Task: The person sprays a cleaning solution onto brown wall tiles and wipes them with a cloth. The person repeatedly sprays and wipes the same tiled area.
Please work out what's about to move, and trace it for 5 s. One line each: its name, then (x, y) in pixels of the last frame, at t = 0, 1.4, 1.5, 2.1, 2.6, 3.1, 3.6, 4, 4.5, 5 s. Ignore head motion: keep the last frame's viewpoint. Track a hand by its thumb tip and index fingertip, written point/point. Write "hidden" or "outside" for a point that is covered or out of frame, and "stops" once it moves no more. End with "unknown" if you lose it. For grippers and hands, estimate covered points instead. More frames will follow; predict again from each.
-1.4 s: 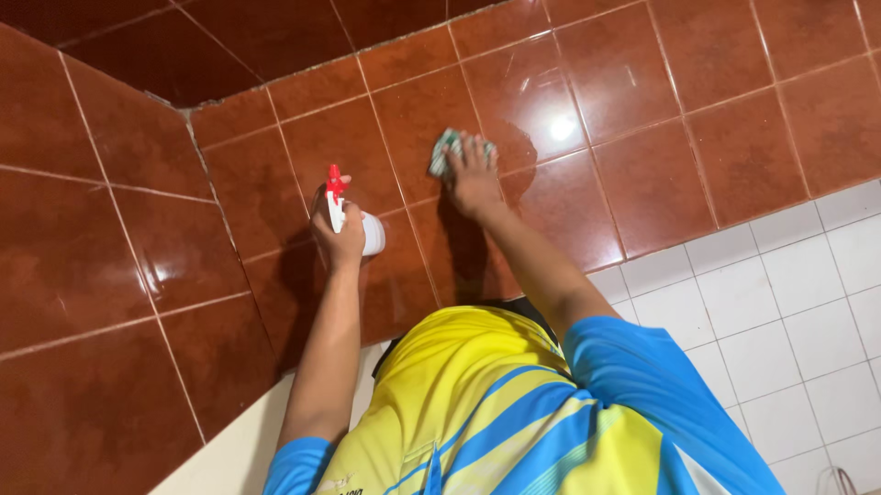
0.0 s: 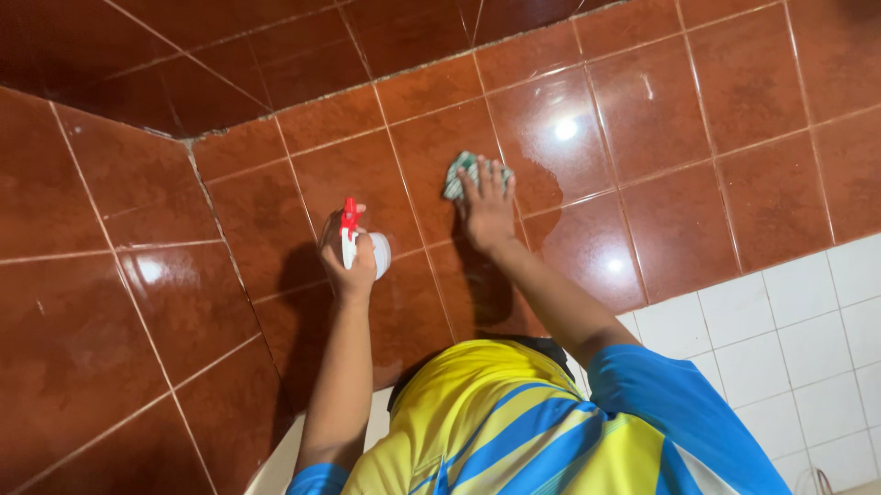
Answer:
white spray bottle with red nozzle: (362, 246) (349, 258) (349, 257) (346, 260) (346, 267) (329, 250) (327, 242) (327, 240) (326, 239) (331, 253)
green and white checked cloth: (468, 175) (449, 159) (451, 163) (453, 161) (414, 190) (419, 207) (377, 144) (465, 129) (377, 177) (461, 140)
left hand: (358, 234)/(361, 211) (344, 248)/(343, 222) (344, 249)/(343, 221) (341, 250)/(338, 223) (340, 254)/(339, 227) (323, 238)/(318, 211) (321, 228)/(321, 204) (322, 227)/(319, 198) (321, 224)/(317, 195) (328, 239)/(327, 212)
right hand: (457, 200)/(462, 168) (441, 183)/(446, 149) (442, 187)/(448, 154) (445, 190)/(449, 156) (411, 215)/(406, 184) (412, 234)/(411, 199) (374, 175)/(368, 138) (453, 154)/(460, 121) (379, 206)/(369, 171) (449, 163)/(457, 133)

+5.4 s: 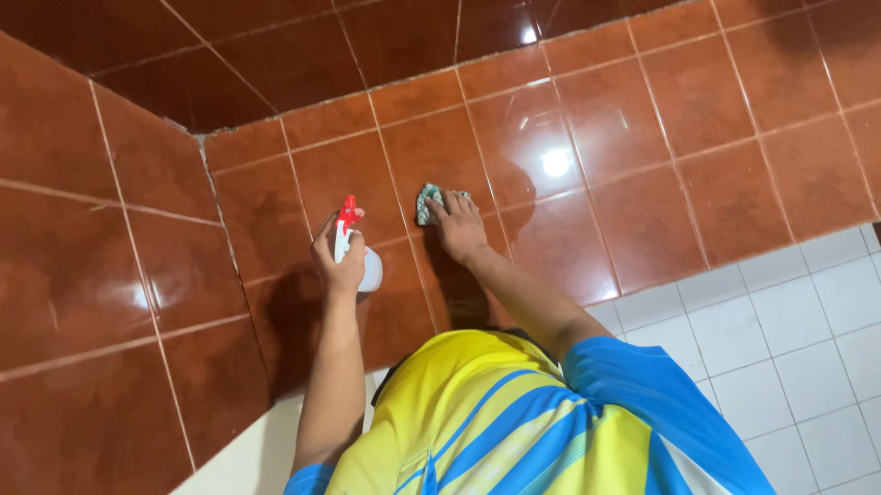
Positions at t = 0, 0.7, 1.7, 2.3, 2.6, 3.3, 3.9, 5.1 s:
white spray bottle with red nozzle: (355, 250) (365, 268) (391, 291) (404, 277) (409, 272) (401, 237) (386, 254) (369, 268)
green and white checked cloth: (434, 203) (473, 198) (479, 178) (474, 197) (476, 207) (480, 191) (468, 204) (446, 240)
left hand: (354, 233)/(357, 211) (365, 258)/(373, 243) (395, 274)/(398, 272) (407, 258)/(403, 258) (408, 255)/(404, 242) (400, 236)/(396, 212) (383, 242)/(385, 220) (364, 263)/(370, 241)
right hand: (440, 219)/(430, 199) (477, 213)/(468, 193) (489, 193)/(473, 174) (480, 213)/(467, 194) (486, 223)/(470, 205) (480, 212)/(476, 184) (466, 226)/(463, 199) (446, 265)/(440, 236)

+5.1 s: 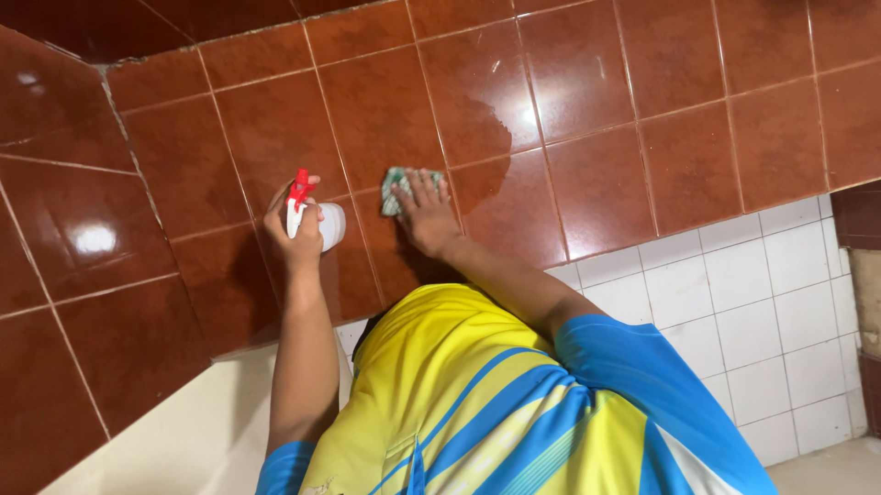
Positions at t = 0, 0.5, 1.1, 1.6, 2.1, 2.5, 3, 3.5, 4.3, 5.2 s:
white spray bottle with red nozzle: (314, 216) (325, 225) (319, 219) (313, 209) (296, 188) (289, 176) (299, 173) (306, 172) (366, 164) (323, 220)
green and white checked cloth: (403, 188) (480, 142) (417, 189) (410, 98) (342, 129) (371, 69) (342, 124) (349, 81) (482, 43) (377, 76)
left hand: (308, 210)/(314, 185) (320, 214)/(327, 190) (311, 208)/(312, 181) (303, 198)/(304, 171) (287, 176)/(287, 148) (282, 164)/(279, 131) (292, 159)/(289, 129) (299, 157)/(297, 127) (361, 150)/(364, 120) (315, 209)/(316, 184)
right hand: (403, 216)/(397, 183) (475, 167)/(476, 136) (421, 211)/(408, 183) (404, 125)/(403, 91) (348, 157)/(331, 123) (371, 98)/(362, 61) (342, 160)/(329, 127) (348, 113)/(335, 79) (471, 72)/(473, 36) (372, 107)/(366, 69)

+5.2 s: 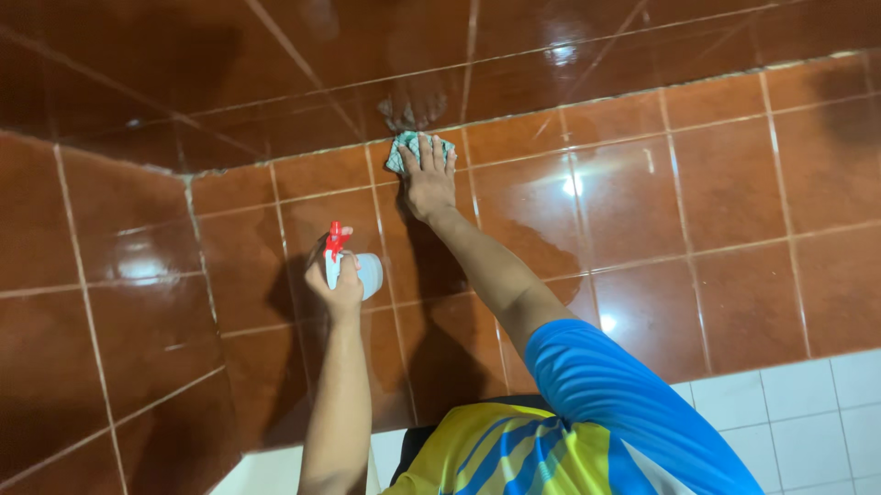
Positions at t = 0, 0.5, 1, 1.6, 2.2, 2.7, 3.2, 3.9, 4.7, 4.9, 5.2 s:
white spray bottle with red nozzle: (350, 267) (325, 274) (323, 267) (335, 272) (350, 268) (354, 270) (366, 275) (359, 331) (346, 393) stops
green and white checked cloth: (412, 151) (435, 177) (353, 162) (452, 170) (442, 225) (414, 200) (447, 250) (493, 257) (471, 287) (471, 296) (473, 302)
left hand: (344, 257)/(348, 235) (317, 262)/(319, 240) (318, 258)/(318, 236) (333, 261)/(335, 238) (347, 260)/(353, 236) (351, 258)/(359, 237) (366, 263)/(374, 243) (367, 309)/(372, 296) (360, 382)/(356, 382) (360, 381)/(358, 382) (366, 377)/(363, 375)
right hand: (404, 175)/(403, 145) (432, 204)/(427, 174) (349, 189)/(342, 161) (447, 194)/(446, 165) (441, 249)/(432, 221) (410, 222)/(406, 196) (453, 268)/(444, 249) (496, 252)/(491, 236) (473, 284)/(469, 268) (472, 292)/(468, 276) (474, 297)/(469, 281)

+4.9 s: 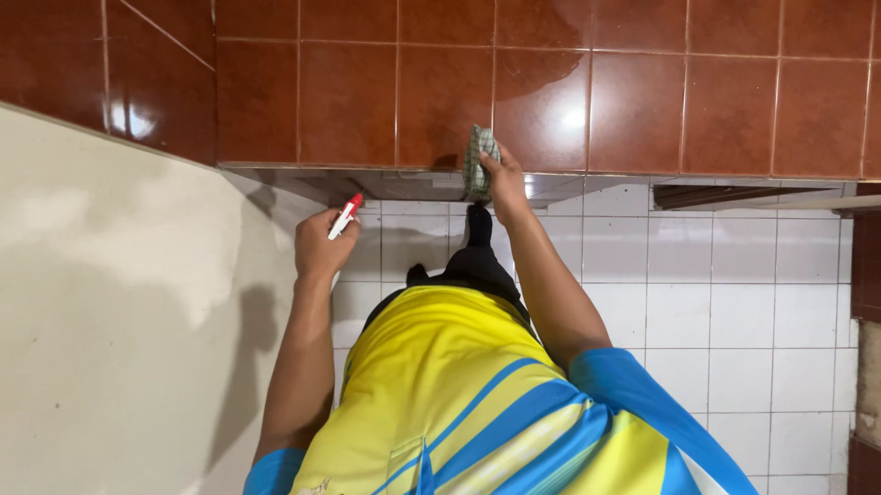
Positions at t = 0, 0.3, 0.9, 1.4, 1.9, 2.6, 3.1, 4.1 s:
white spray bottle with red nozzle: (340, 228) (346, 228) (380, 204) (369, 191) (353, 184) (318, 174) (310, 171) (322, 135)
green and white checked cloth: (480, 162) (481, 170) (505, 169) (502, 167) (478, 157) (449, 107) (454, 132) (439, 118)
left hand: (355, 219)/(353, 222) (361, 217)/(358, 216) (398, 197)/(392, 200) (386, 186)/(380, 184) (373, 171)/(368, 168) (335, 150)/(333, 144) (314, 154)/(319, 136) (317, 124)/(327, 106)
right hand: (483, 157)/(481, 141) (484, 163)/(481, 147) (507, 164)/(507, 147) (505, 163)/(505, 146) (479, 145)/(479, 131) (439, 126)/(444, 99) (441, 154)/(445, 127) (422, 139)/(429, 111)

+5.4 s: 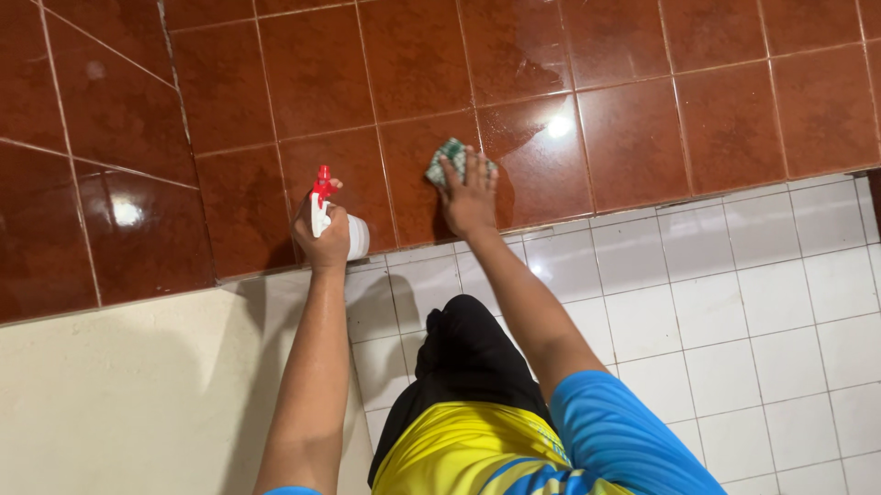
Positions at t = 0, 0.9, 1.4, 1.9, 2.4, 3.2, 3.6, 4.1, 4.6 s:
white spray bottle with red nozzle: (336, 224) (329, 224) (327, 223) (330, 226) (330, 222) (336, 212) (334, 209) (327, 210) (315, 214)
green and white checked cloth: (453, 164) (453, 192) (436, 161) (447, 150) (444, 193) (470, 198) (448, 182) (482, 183) (460, 186)
left hand: (332, 207)/(330, 183) (323, 209)/(323, 185) (318, 206)/(320, 183) (320, 212)/(320, 188) (321, 208)/(316, 181) (332, 199)/(335, 174) (331, 191)/(336, 167) (326, 190)/(330, 166) (312, 198)/(310, 173)
right hand: (438, 187)/(441, 157) (442, 216)/(441, 185) (427, 188)/(424, 155) (442, 178)/(436, 144) (442, 222)/(430, 189) (458, 222)/(461, 192) (431, 206)/(440, 174) (460, 199)/(478, 170) (452, 214)/(454, 178)

